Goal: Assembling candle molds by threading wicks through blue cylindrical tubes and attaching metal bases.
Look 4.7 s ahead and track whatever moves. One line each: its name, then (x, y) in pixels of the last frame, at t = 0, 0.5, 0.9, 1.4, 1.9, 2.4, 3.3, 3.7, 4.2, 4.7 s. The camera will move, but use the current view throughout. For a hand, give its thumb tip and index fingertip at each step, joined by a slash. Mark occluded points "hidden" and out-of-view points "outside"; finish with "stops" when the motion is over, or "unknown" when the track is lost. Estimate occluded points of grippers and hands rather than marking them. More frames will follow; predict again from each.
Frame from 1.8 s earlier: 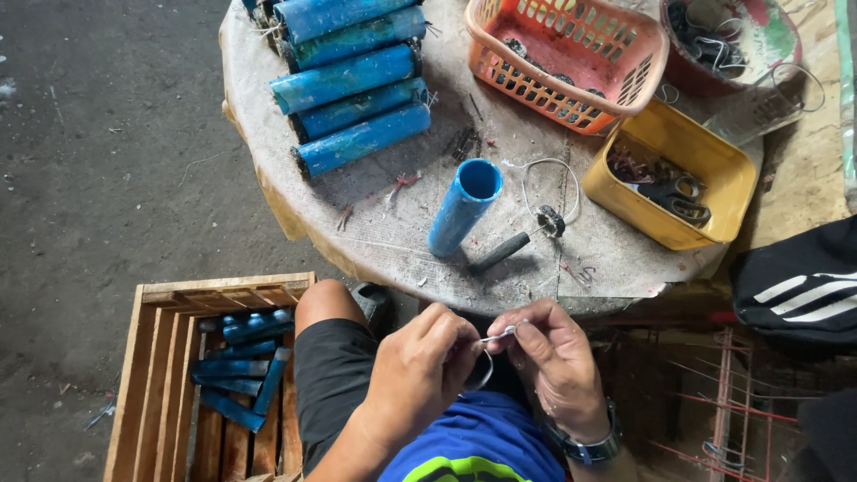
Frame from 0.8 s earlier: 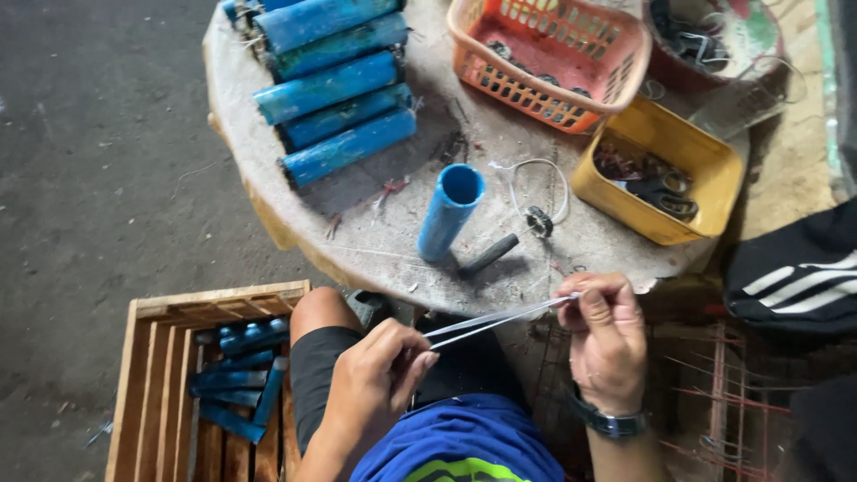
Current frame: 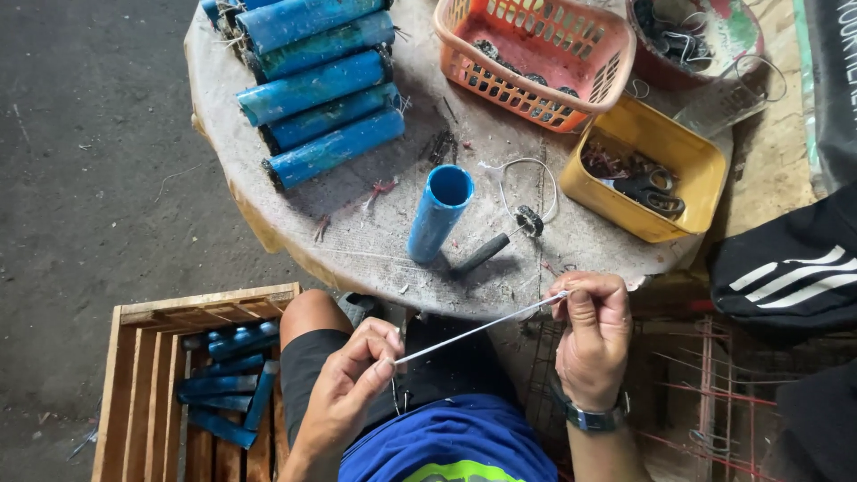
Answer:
white wick loop: (479, 329) (482, 334) (480, 320) (522, 326) (565, 323) (605, 302) (561, 315) (540, 322) (552, 351) (551, 310)
round dark metal base: (529, 221) (529, 221) (529, 221) (529, 221) (529, 221) (529, 221) (521, 318) (503, 324) (513, 332) (543, 338)
black-handled hook tool: (482, 253) (482, 253) (482, 253) (482, 253) (482, 253) (485, 277) (491, 333) (476, 330) (492, 337) hidden
left hand: (390, 363)/(390, 375) (412, 373)/(406, 378) (433, 377)/(423, 393) (455, 372)/(438, 387) (502, 320)/(496, 328) (527, 255)/(529, 216) (510, 341)/(512, 349) (501, 330)/(496, 344) (501, 346)/(501, 344) (504, 381)/(522, 370)
right hand: (579, 291)/(577, 294) (569, 294)/(564, 295) (553, 271)/(541, 272) (605, 279)/(602, 280) (674, 294)/(662, 300) (613, 310)/(601, 312) (585, 324)/(582, 310) (565, 327)/(561, 317) (519, 353)/(524, 317) (566, 359)/(556, 319)

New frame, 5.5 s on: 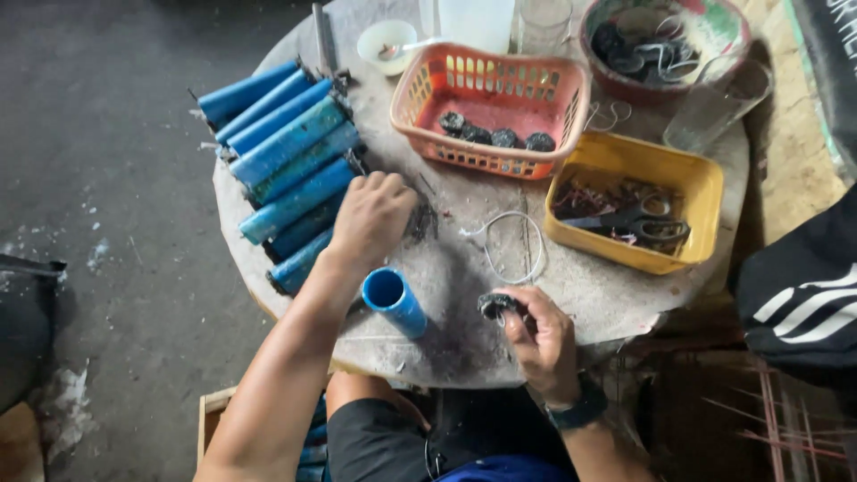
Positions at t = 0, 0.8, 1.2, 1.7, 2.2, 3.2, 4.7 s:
white wick loop: (503, 321) (509, 313) (480, 371) (457, 402) (446, 406) hidden (322, 326)
round dark metal base: (498, 307) (501, 302) (466, 359) (441, 397) (432, 397) (414, 422) (128, 387)
thin metal nail: hidden hidden hidden (417, 408) (429, 404) (421, 417) (140, 376)
left hand: (406, 208)/(402, 213) (269, 194)/(259, 182) (381, 403)/(381, 406) (392, 411)/(394, 413) (414, 407)/(407, 421) (399, 421)/(399, 433) (78, 406)/(136, 400)
right hand: (510, 320)/(494, 298) (511, 314)/(505, 293) (479, 363)/(481, 333) (459, 395)/(452, 367) (445, 404)/(444, 367) (443, 415)/(434, 403) (415, 322)/(411, 323)

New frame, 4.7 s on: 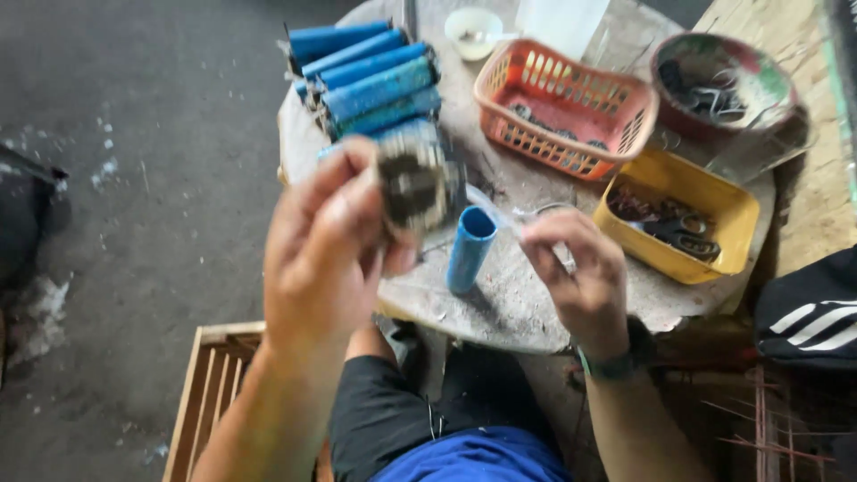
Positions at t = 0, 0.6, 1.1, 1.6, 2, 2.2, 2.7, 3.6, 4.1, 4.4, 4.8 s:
white wick loop: (493, 209) (482, 185) (457, 189) (479, 207) (480, 205) (481, 200) (494, 216) (475, 196) (472, 219) (482, 215) (492, 207)
round dark metal base: (418, 181) (448, 125) (413, 108) (445, 170) (434, 164) (432, 154) (485, 150) (462, 152) (459, 173) (468, 164) (483, 159)
thin metal nail: (415, 179) (446, 122) (411, 106) (444, 167) (432, 161) (432, 151) (485, 147) (460, 145) (458, 170) (466, 161) (483, 156)
left hand: (374, 186)/(392, 205) (407, 126)/(418, 148) (381, 106)/(397, 127) (415, 173)/(427, 183) (405, 166)/(420, 178) (404, 153)/(420, 166) (456, 143)/(469, 163) (427, 151)/(447, 161) (428, 172)/(440, 186) (437, 162)/(452, 176) (450, 157)/(468, 171)
right hand: (528, 246)/(523, 246) (493, 233)/(495, 231) (491, 262)/(501, 266) (475, 238)/(489, 222) (502, 226)/(494, 197) (533, 195)/(514, 160) (475, 188)/(475, 174) (469, 201)/(468, 205) (487, 209)/(486, 209) (501, 202)/(507, 203) (515, 187)/(535, 192)

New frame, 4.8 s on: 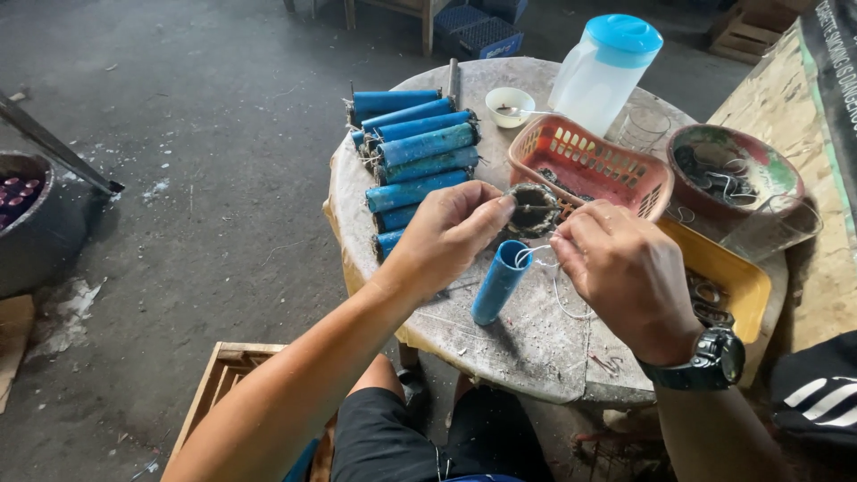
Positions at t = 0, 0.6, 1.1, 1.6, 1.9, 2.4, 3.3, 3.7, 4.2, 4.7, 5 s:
blue cylindrical tube: (501, 283) (501, 283) (501, 283) (501, 283) (501, 283) (506, 286) (592, 278) (636, 295) (610, 302) (607, 301) (601, 300)
white wick loop: (533, 252) (510, 238) (504, 248) hidden hidden hidden hidden hidden hidden hidden hidden
round dark metal base: (532, 210) (489, 199) (493, 218) (499, 241) (516, 252) (519, 251) (629, 248) (625, 247) (664, 257) (681, 263) (678, 268)
thin metal nail: (532, 208) (489, 196) (493, 215) (499, 239) (516, 250) (521, 248) hidden hidden hidden hidden hidden
left hand: (505, 206)/(517, 219) (468, 195)/(476, 206) (472, 211)/(475, 227) (481, 233)/(481, 249) (500, 240)/(491, 258) (524, 273)/(518, 233) (530, 292)/(526, 282) (596, 355)/(604, 329) (551, 342)/(545, 334) (523, 340)/(510, 345) (515, 336)/(503, 341)
right hand: (552, 238)/(570, 244) (521, 264)/(526, 266) (517, 286)/(519, 277) (516, 280)/(514, 257) (514, 285)/(535, 221) (513, 276)/(533, 230) (624, 260)/(612, 250) (629, 275)/(600, 254) (666, 272)/(640, 260) (675, 282)/(668, 263) (666, 289)/(674, 268)

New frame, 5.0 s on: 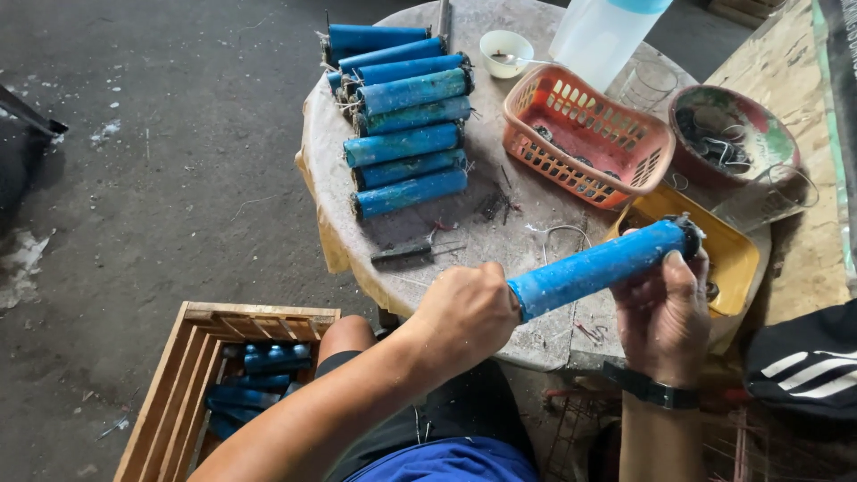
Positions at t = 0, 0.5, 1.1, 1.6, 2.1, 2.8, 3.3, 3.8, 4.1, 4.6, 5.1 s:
blue cylindrical tube: (599, 269) (599, 274) (634, 279) (685, 294) (659, 309) (591, 314) (581, 297) (558, 293) (570, 300) (591, 300) (599, 310)
white wick loop: hidden hidden hidden hidden hidden (580, 369) hidden hidden hidden (650, 301) (653, 312)
round dark metal base: (684, 237) (694, 242) (732, 245) (690, 237) (740, 248) (625, 273) (541, 332) (533, 318) (537, 308) (543, 293) (558, 292)
left hand: (504, 304)/(491, 309) (531, 335)/(490, 305) (534, 379)/(535, 331) (590, 422)/(624, 356) (604, 413)/(578, 376) (579, 371)/(575, 375) (589, 260)/(592, 263) (572, 260)/(571, 256) (587, 273)/(583, 273) (490, 191)/(491, 193) (487, 210)/(492, 213)
right hand: (670, 260)/(679, 237) (673, 264)/(693, 238) (718, 264)/(680, 241) (710, 265)/(659, 235) (723, 259)/(684, 245) (629, 293)/(590, 272) (604, 302)/(590, 306) (573, 274)/(578, 254) (573, 278)/(583, 273) (629, 296)/(635, 294) (633, 307)/(641, 308)

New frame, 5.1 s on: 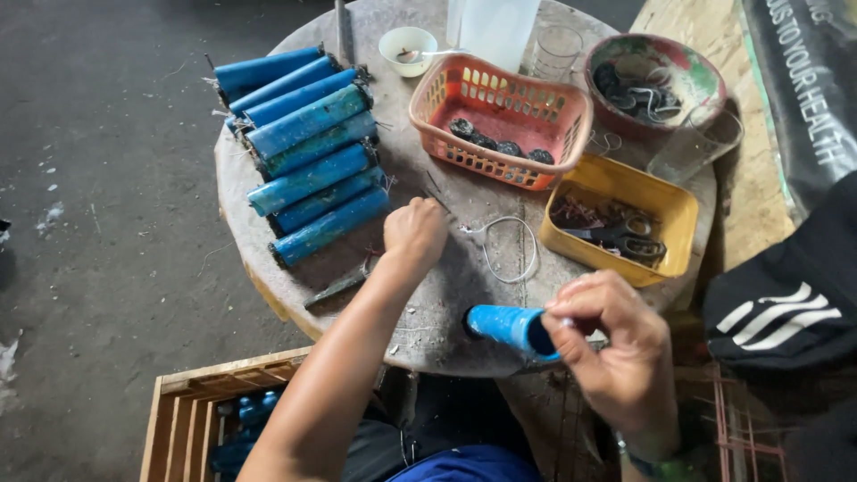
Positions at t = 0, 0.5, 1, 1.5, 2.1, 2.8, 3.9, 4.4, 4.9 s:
blue cylindrical tube: (516, 329) (486, 324) (475, 327) (473, 317) (481, 314) (481, 313) (471, 314) (465, 320) (457, 327)
white wick loop: (566, 323) (524, 301) (496, 306) (496, 305) (501, 304) (501, 304) (483, 307) (464, 300) (457, 307)
round dark metal base: (470, 321) (449, 331) hidden hidden hidden hidden hidden hidden hidden
thin metal nail: hidden (417, 291) (451, 349) (458, 327) (468, 324) (472, 321) (468, 312) (452, 314) (443, 317)
left hand: (425, 221)/(433, 221) (437, 278)/(467, 247) (441, 341)/(442, 344) (446, 341)/(439, 340) (455, 334)/(451, 336) (460, 328)/(450, 333) (449, 307)/(444, 335) (435, 321)/(438, 346) (431, 330)/(413, 342)
right hand: (546, 321)/(555, 321) (515, 306)/(514, 304) (506, 305)/(503, 302) (501, 301)/(509, 305) (508, 299)/(514, 301) (507, 297)/(514, 305) (479, 336)/(490, 286) (466, 346)/(476, 291) (455, 349)/(463, 298)

